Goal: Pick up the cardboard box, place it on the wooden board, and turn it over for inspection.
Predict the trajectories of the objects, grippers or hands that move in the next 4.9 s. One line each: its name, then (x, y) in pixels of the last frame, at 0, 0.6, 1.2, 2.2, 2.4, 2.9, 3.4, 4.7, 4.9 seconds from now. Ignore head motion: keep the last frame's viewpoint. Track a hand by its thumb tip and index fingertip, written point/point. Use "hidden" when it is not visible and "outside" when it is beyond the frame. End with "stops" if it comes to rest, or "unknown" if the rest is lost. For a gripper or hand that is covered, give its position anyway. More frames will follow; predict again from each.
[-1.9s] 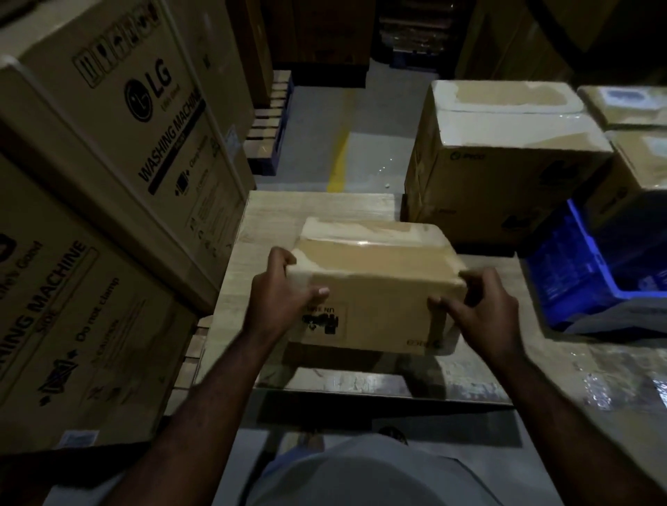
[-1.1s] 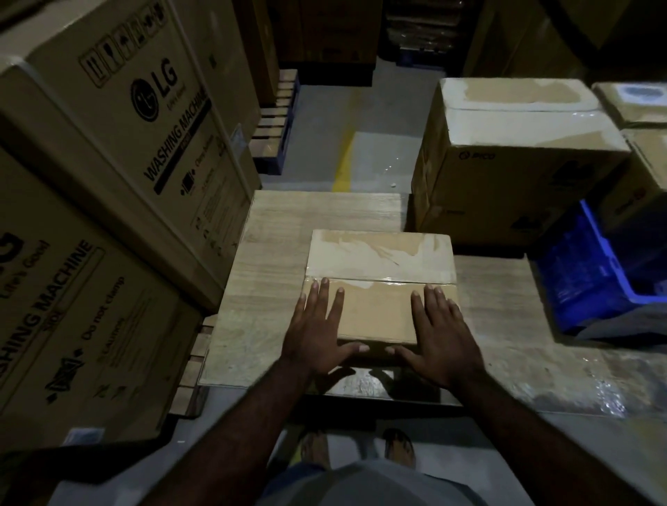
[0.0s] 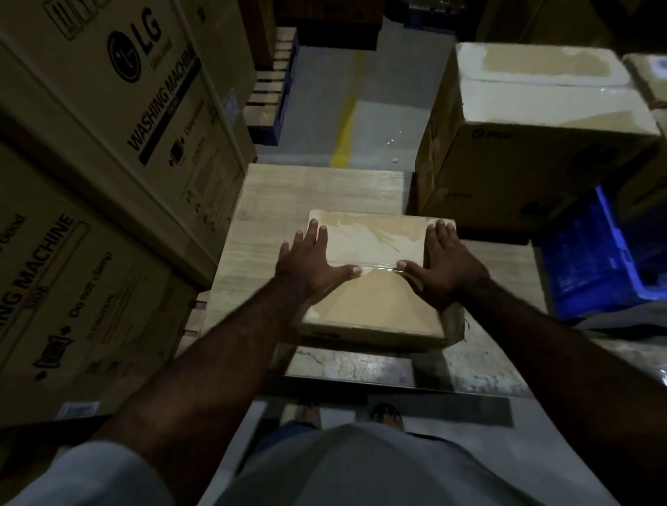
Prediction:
small PICO cardboard box with white torn patches: (377, 276) (382, 272) (377, 267) (378, 267) (378, 267) (375, 264) (351, 229) (411, 267) (411, 267)
left hand: (359, 267)/(320, 226) (331, 223)/(295, 225) (346, 309)/(305, 247) (374, 263)/(342, 221) (376, 263)/(346, 212) (340, 252)/(290, 221) (380, 229)/(346, 187) (396, 323)/(383, 245) (416, 305)/(388, 224)
right hand: (398, 261)/(434, 224) (434, 250)/(467, 234) (438, 309)/(459, 260) (414, 249)/(433, 226) (414, 248)/(437, 216) (421, 257)/(450, 229) (436, 256)/(430, 247) (418, 321)/(436, 261) (413, 289)/(446, 235)

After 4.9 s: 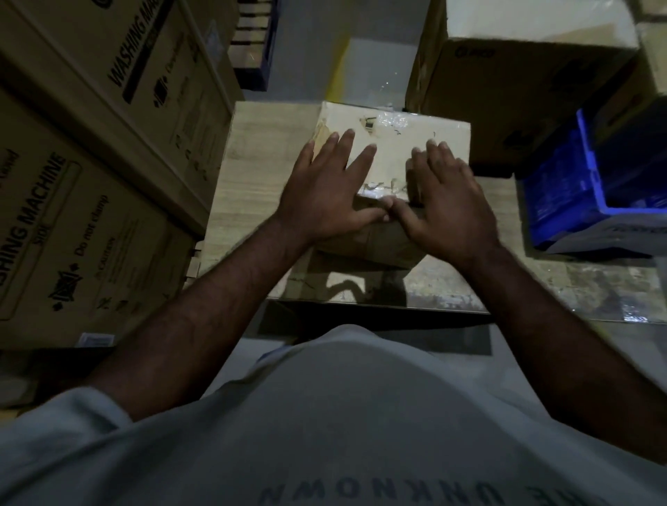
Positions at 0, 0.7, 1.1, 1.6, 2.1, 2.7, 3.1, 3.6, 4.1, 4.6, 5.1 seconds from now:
small PICO cardboard box with white torn patches: (388, 177) (388, 177) (383, 182) (341, 185) (386, 216) (388, 219) (388, 219) (387, 219) (389, 184) (390, 195) (401, 196)
left hand: (390, 209)/(367, 140) (395, 171)/(369, 120) (323, 152)/(325, 165) (411, 192)/(385, 122) (372, 265)/(386, 206) (368, 269)/(336, 196) (379, 215)/(346, 165) (352, 208)/(309, 169) (342, 190)/(313, 152) (422, 267)/(451, 201) (371, 251)/(352, 171)
right hand: (387, 194)/(421, 148) (399, 156)/(435, 127) (416, 163)/(449, 139) (435, 187)/(427, 193) (485, 207)/(477, 195) (405, 271)/(439, 225) (414, 208)/(450, 172) (423, 212)/(462, 186) (439, 194)/(466, 184) (450, 217)/(428, 215) (411, 243)/(437, 194)

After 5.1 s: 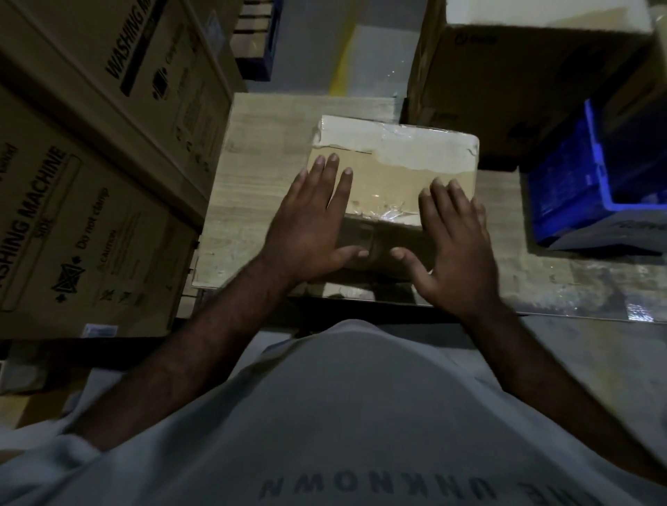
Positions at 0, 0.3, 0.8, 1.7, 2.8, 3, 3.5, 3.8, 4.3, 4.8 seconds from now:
small PICO cardboard box with white torn patches: (392, 193) (392, 193) (392, 193) (368, 191) (329, 206) (330, 198) (322, 138) (325, 128) (346, 86) (344, 86)
left hand: (362, 248)/(343, 166) (368, 250)/(346, 166) (428, 192)/(407, 122) (349, 138)/(304, 98) (334, 270)/(294, 232) (324, 243)/(290, 215) (301, 174)/(270, 131) (295, 173)/(277, 155) (317, 130)/(302, 113) (311, 150)/(299, 96)
right hand: (401, 240)/(430, 190) (401, 238)/(429, 191) (430, 158)/(434, 137) (432, 156)/(448, 142) (363, 208)/(376, 171) (369, 190)/(397, 161) (353, 197)/(360, 165) (343, 186)/(340, 154) (374, 120)/(359, 93) (369, 140)/(364, 99)

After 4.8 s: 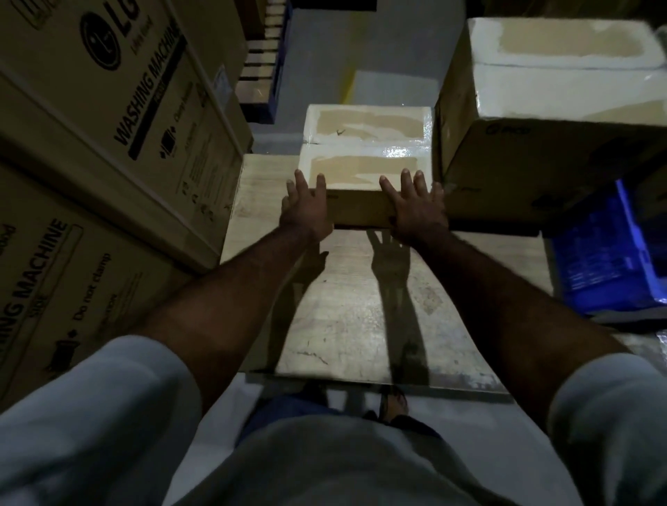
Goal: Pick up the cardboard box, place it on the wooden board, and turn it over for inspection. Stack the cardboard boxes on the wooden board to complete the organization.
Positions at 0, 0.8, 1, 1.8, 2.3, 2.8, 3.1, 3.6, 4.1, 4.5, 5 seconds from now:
left hand: (330, 226)/(317, 172) (366, 348)/(347, 311) (361, 393)/(342, 352) outside outside outside outside outside outside outside outside
right hand: (390, 214)/(385, 174) (397, 348)/(399, 308) (390, 385)/(389, 346) outside outside outside outside outside outside outside outside

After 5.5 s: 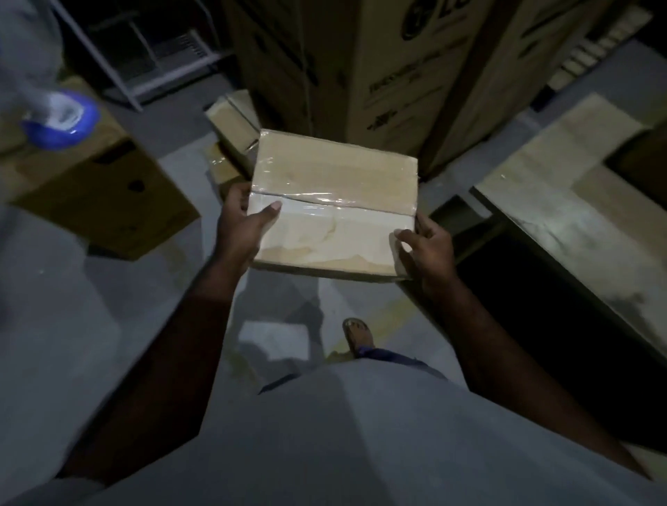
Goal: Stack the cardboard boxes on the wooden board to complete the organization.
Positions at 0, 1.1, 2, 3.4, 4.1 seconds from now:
small taped PICO cardboard box with barcode labels: (333, 206) outside outside outside outside
left hand: (279, 207)/(262, 191) outside/(638, 168) (662, 200)/(650, 165) outside outside
right hand: (394, 235)/(397, 215) outside outside outside outside

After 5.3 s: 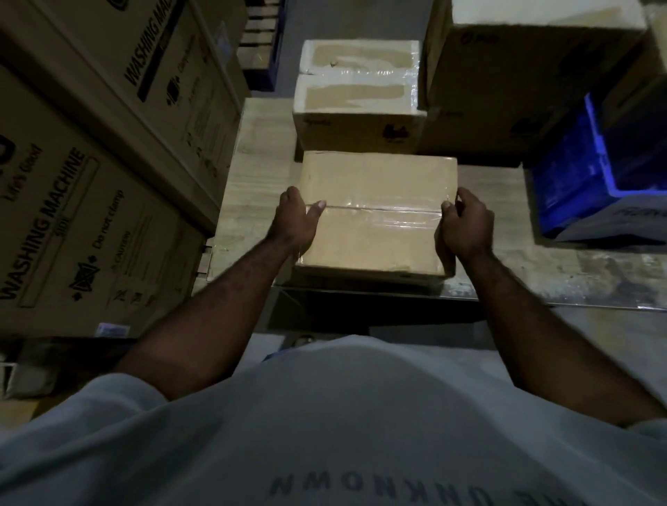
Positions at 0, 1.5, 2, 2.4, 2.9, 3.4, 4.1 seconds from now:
small taped PICO cardboard box with barcode labels: (377, 216) (384, 207) (386, 217) (383, 209) (382, 219) (380, 204) (401, 173)
left hand: (321, 201)/(299, 198) (317, 159)/(282, 143) (283, 209)/(303, 222) (293, 229)/(306, 244) (310, 200)/(306, 228) (288, 184)/(312, 190) (390, 186)/(361, 144)
right hand: (449, 204)/(447, 198) (472, 164)/(475, 140) (493, 212)/(482, 199) (434, 260)/(444, 239) (458, 206)/(458, 207) (451, 211)/(451, 205) (441, 187)/(424, 183)

